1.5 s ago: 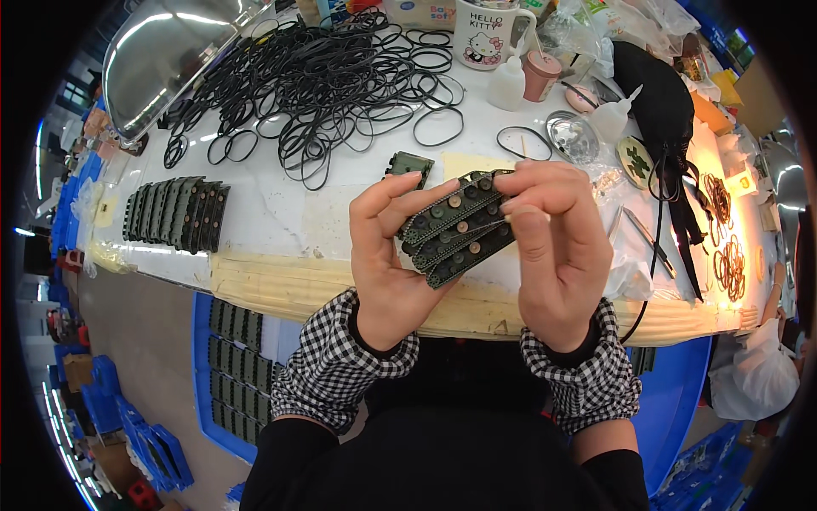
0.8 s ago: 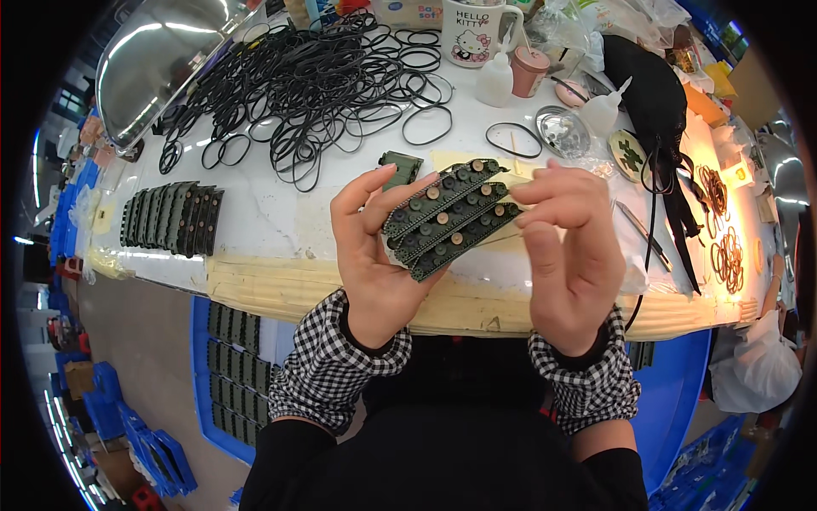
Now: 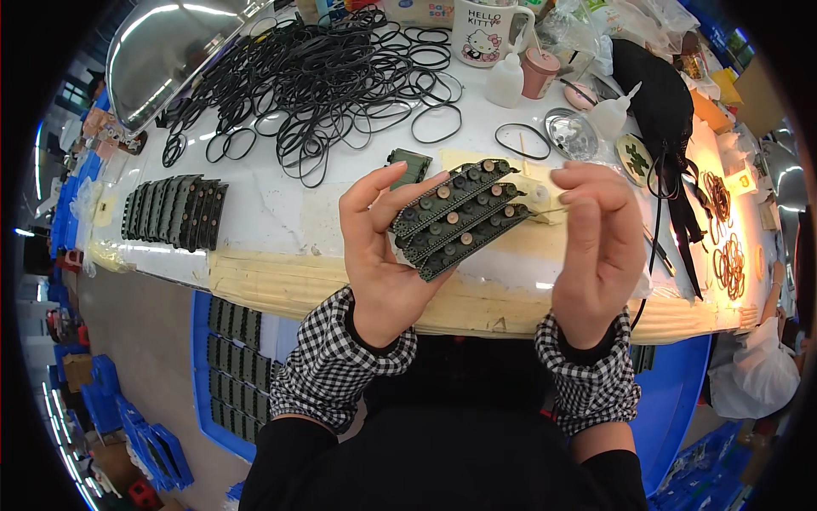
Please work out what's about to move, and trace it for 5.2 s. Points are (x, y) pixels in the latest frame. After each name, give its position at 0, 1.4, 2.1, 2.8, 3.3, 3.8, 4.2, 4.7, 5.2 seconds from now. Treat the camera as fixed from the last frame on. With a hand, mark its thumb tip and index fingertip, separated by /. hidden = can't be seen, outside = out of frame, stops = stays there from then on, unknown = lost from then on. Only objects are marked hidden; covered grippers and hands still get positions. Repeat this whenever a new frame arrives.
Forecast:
stack of green toy tank chassis: (458, 217) (488, 272) (504, 301) (497, 306) (505, 306) (495, 303) (493, 301) (501, 298) (476, 241)
thin metal glue needle: (548, 212) (488, 237) (564, 190) (479, 281) (548, 186) (477, 304) (473, 299) (564, 192) (556, 189)
left hand: (465, 247)/(402, 164) (496, 300)/(483, 234) (500, 326)/(491, 265) (500, 338)/(507, 259) (500, 334)/(496, 271) (504, 326)/(499, 261) (499, 326)/(497, 260) (498, 325)/(492, 260) (476, 271)/(442, 212)
right hand: (562, 199)/(566, 196) (503, 222)/(511, 216) (591, 185)/(601, 185) (497, 259)/(501, 251) (572, 171)/(581, 174) (496, 287)/(505, 279) (485, 284)/(495, 273) (586, 184)/(591, 187) (568, 214)/(591, 146)

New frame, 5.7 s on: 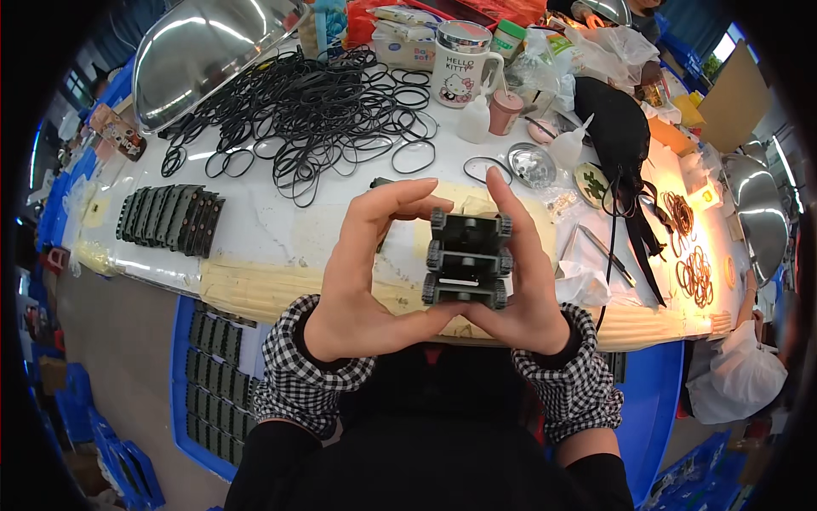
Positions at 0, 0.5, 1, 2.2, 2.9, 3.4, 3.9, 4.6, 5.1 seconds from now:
stack of green toy tank chassis: (467, 259) (433, 237) (453, 262) (423, 250) stops
thin metal glue needle: hidden hidden hidden (519, 212) (519, 207) (506, 229) (510, 211) stops
left hand: (453, 302)/(439, 196) (424, 267)/(410, 203) (435, 293)/(424, 200) (418, 278)/(408, 217) unknown
right hand: (451, 295)/(488, 174) (461, 287)/(520, 157) (477, 277)/(477, 222) (541, 204)/(544, 204) (536, 198)/(541, 201) (524, 211)/(531, 218) (526, 201)/(535, 205) unknown

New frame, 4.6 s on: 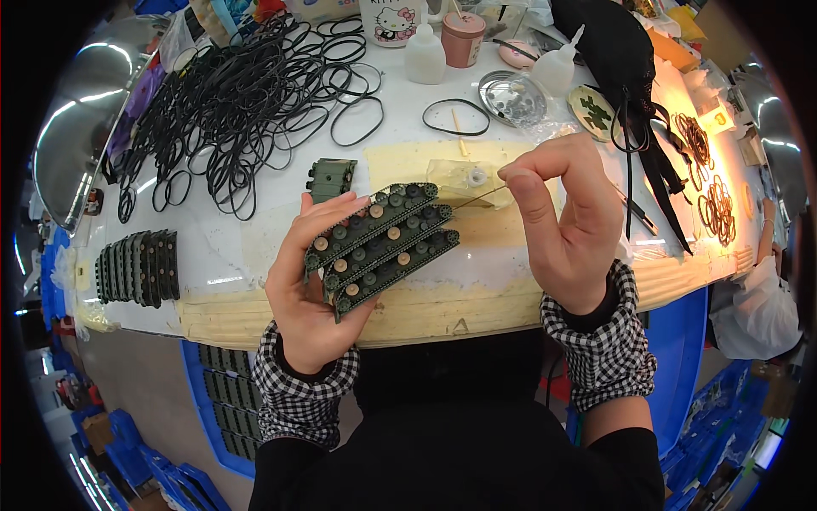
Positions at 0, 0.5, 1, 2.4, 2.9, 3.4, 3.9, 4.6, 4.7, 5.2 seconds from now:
stack of green toy tank chassis: (380, 245) (380, 246) hidden (320, 228) (359, 323) (348, 340) (348, 345) (316, 311) (321, 322) (331, 354)
thin metal glue needle: (492, 170) (493, 168) (479, 210) (486, 173) stops

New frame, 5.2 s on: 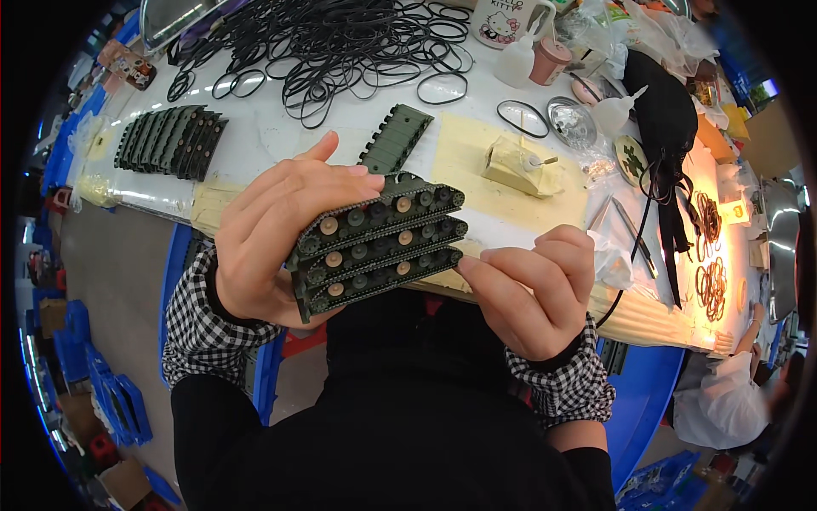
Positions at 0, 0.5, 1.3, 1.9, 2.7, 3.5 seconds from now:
stack of green toy tank chassis: (377, 243) (380, 249) (380, 244) (392, 234) (406, 246) (406, 219)
left hand: (379, 267)/(363, 187) (386, 270)/(368, 192) (380, 268)/(367, 194) (375, 267)/(379, 191) (397, 267)/(392, 194) (393, 255)/(396, 175)
right hand: (484, 281)/(476, 261) (487, 281)/(476, 269) (484, 277)/(476, 266) (488, 279)/(477, 262) (498, 276)/(482, 260) (498, 271)/(510, 252)

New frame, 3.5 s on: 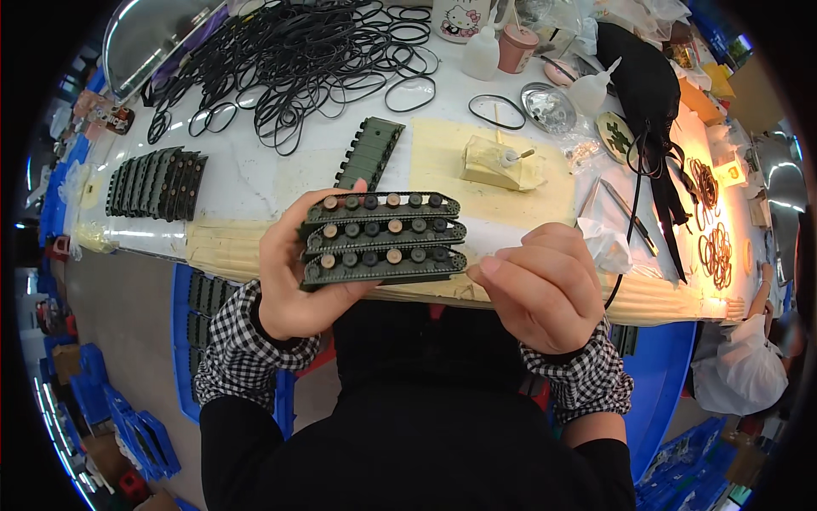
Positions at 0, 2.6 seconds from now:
stack of green toy tank chassis: (383, 238) (368, 232)
left hand: (375, 275)/(367, 195) (355, 267)/(358, 186)
right hand: (483, 277)/(489, 259) outside

